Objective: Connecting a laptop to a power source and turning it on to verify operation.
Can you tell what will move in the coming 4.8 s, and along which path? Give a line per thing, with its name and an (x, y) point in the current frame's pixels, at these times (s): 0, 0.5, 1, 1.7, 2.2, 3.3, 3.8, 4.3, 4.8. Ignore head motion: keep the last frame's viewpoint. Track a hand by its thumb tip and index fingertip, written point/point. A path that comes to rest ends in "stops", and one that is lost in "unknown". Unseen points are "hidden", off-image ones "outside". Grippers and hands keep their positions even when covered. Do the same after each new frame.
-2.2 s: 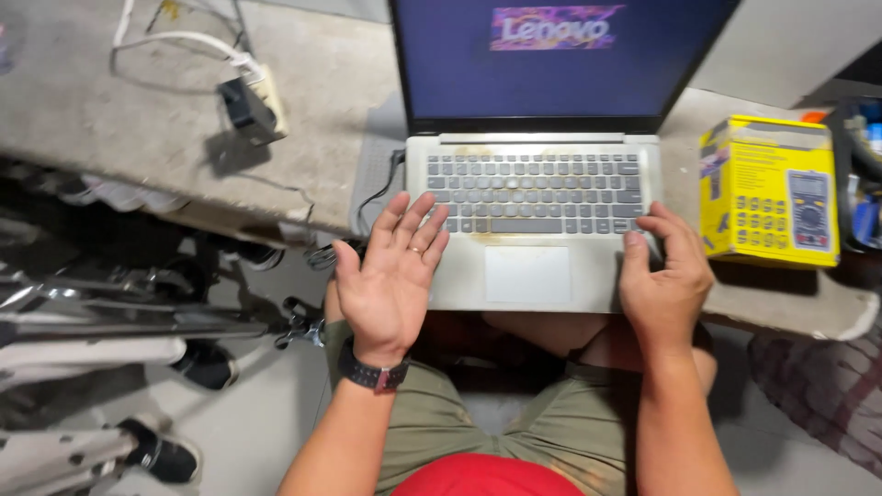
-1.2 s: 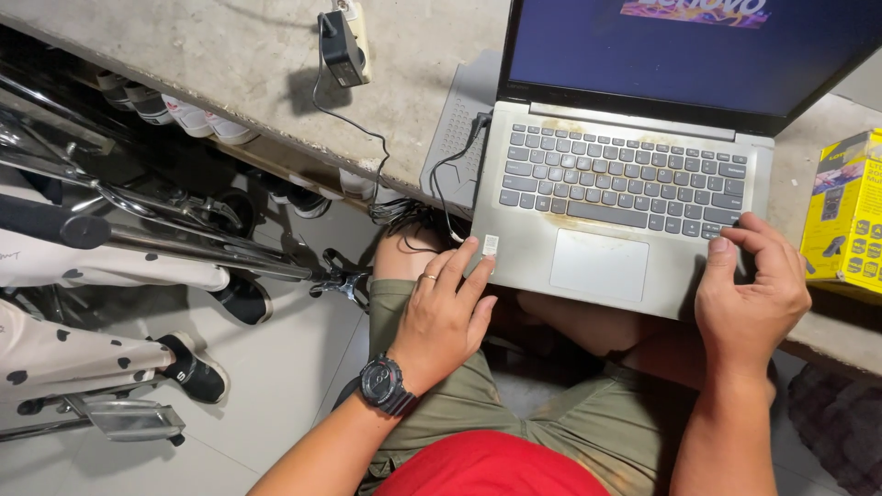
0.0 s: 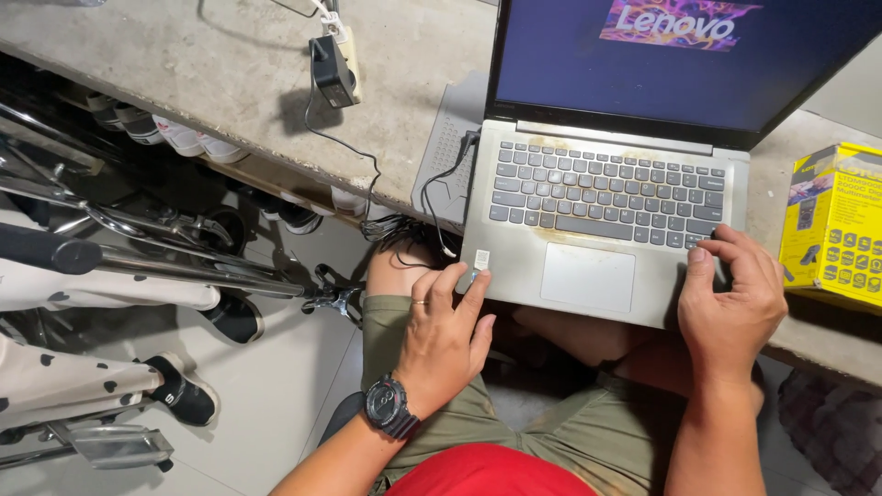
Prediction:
left hand: (489, 316)/(486, 275) (490, 314)/(489, 275) (493, 313)/(489, 275) (457, 284)/(465, 259) (462, 276)/(477, 286) (492, 306)/(461, 340) (556, 214)/(514, 149) (560, 224)/(521, 157) (559, 226)/(524, 160)
right hand: (705, 252)/(702, 247) (704, 252)/(702, 249) (704, 252)/(700, 249) (704, 253)/(702, 249) (704, 249)/(701, 247) (692, 250)/(710, 231) stops

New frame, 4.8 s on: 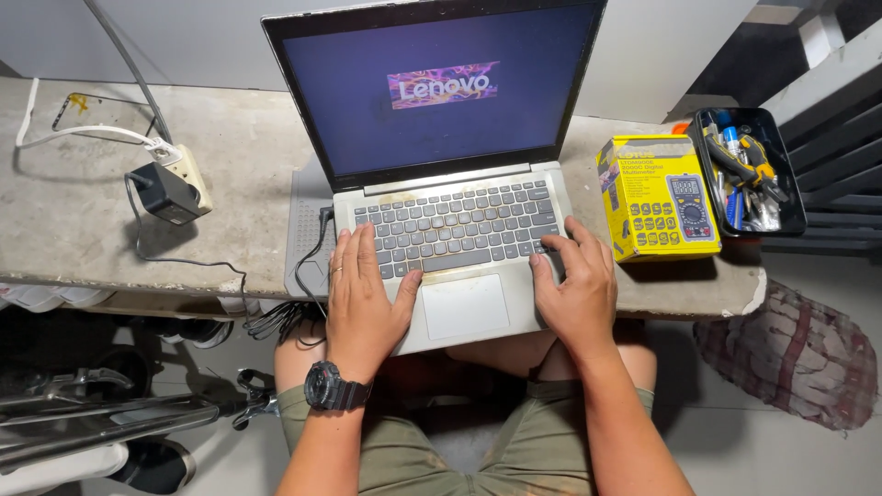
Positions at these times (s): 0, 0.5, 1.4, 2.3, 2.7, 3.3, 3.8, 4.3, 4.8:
left hand: (420, 273)/(369, 226) (420, 272)/(370, 226) (420, 273)/(370, 227) (418, 277)/(396, 254) (422, 278)/(397, 251) (425, 277)/(391, 239) stops
right hand: (535, 257)/(544, 241) (535, 256)/(544, 240) (532, 256)/(545, 238) (456, 255)/(464, 231) (457, 235)/(460, 218) (479, 34)/outside (507, 109)/(465, 68) (506, 134)/(492, 92) (464, 276)/(470, 240)

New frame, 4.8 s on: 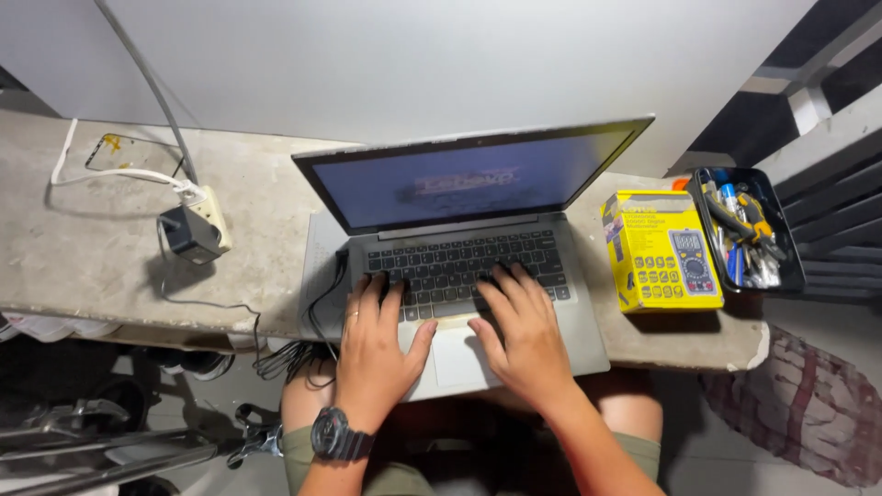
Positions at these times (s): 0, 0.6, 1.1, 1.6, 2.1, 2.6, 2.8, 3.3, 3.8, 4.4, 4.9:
left hand: (431, 322)/(401, 282) (438, 415)/(448, 326) (386, 353)/(435, 322) (435, 324)/(423, 283) (447, 337)/(427, 290) (441, 330)/(423, 292) (425, 323)/(420, 295) (370, 306)/(387, 286) (368, 305)/(386, 287) (371, 308)/(388, 290) (409, 313)/(399, 286)
right hand: (474, 321)/(481, 285) (458, 324)/(473, 273) (471, 312)/(482, 271) (467, 313)/(481, 272) (481, 322)/(487, 301) (483, 317)/(489, 303) (485, 317)/(488, 304) (420, 352)/(441, 307) (404, 360)/(405, 327) (525, 317)/(505, 314) (517, 301)/(519, 290)

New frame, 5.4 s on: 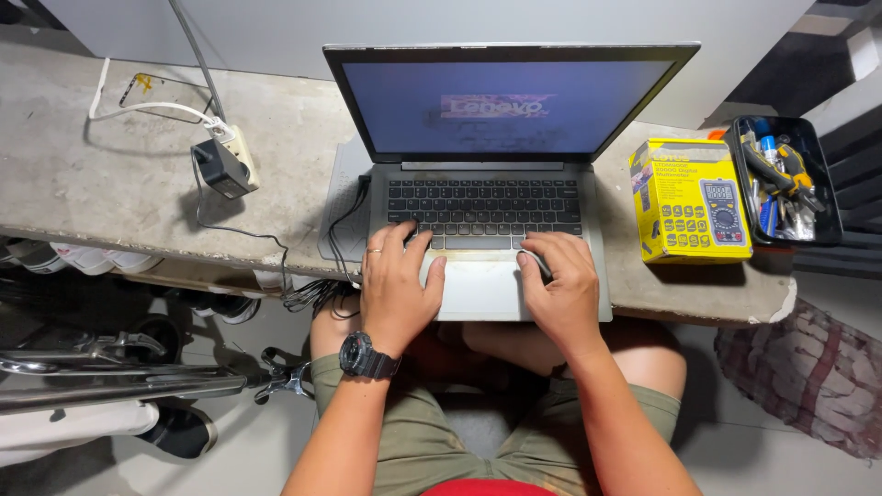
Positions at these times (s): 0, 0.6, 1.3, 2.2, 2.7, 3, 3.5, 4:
left hand: (440, 260)/(429, 235) (440, 260)/(430, 235) (406, 252)/(400, 221) (395, 252)/(401, 224) (441, 258)/(432, 249) (448, 261)/(439, 246) (439, 256)/(423, 233) (430, 251)/(409, 218)
right hand: (523, 253)/(521, 244) (521, 254)/(520, 243) (518, 258)/(517, 245) (529, 256)/(520, 244) (507, 261)/(518, 235) (490, 271)/(499, 235) (491, 272)/(495, 244) (537, 258)/(530, 230)

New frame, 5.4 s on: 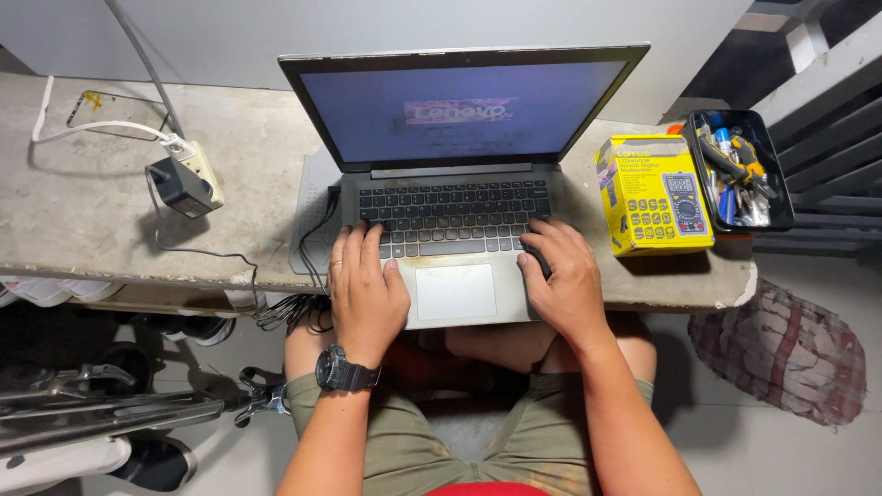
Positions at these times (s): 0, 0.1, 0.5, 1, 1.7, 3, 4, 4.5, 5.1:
left hand: (389, 265)/(378, 226) (389, 265)/(378, 226) (390, 265)/(379, 226) (390, 264)/(379, 227) (389, 266)/(379, 229) (437, 29)/(426, 51) (211, 56)/(253, 21) (269, 7)/outside (438, 50)/(426, 59)

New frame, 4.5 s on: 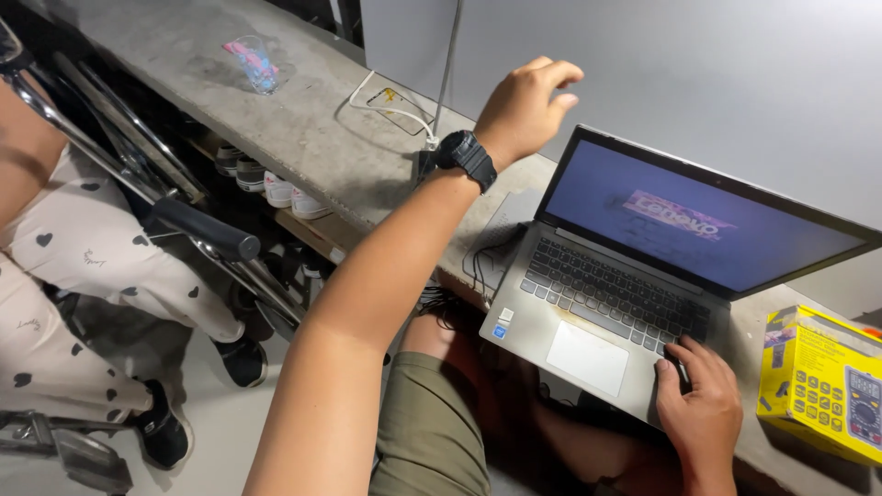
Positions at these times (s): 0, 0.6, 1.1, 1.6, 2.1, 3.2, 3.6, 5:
left hand: (571, 98)/(580, 80) (688, 175)/(674, 177) (633, 96)/(591, 114) (668, 170)/(662, 148) (663, 153)/(656, 165) (662, 171)/(651, 156) (658, 151)/(643, 158) (640, 131)/(631, 144)

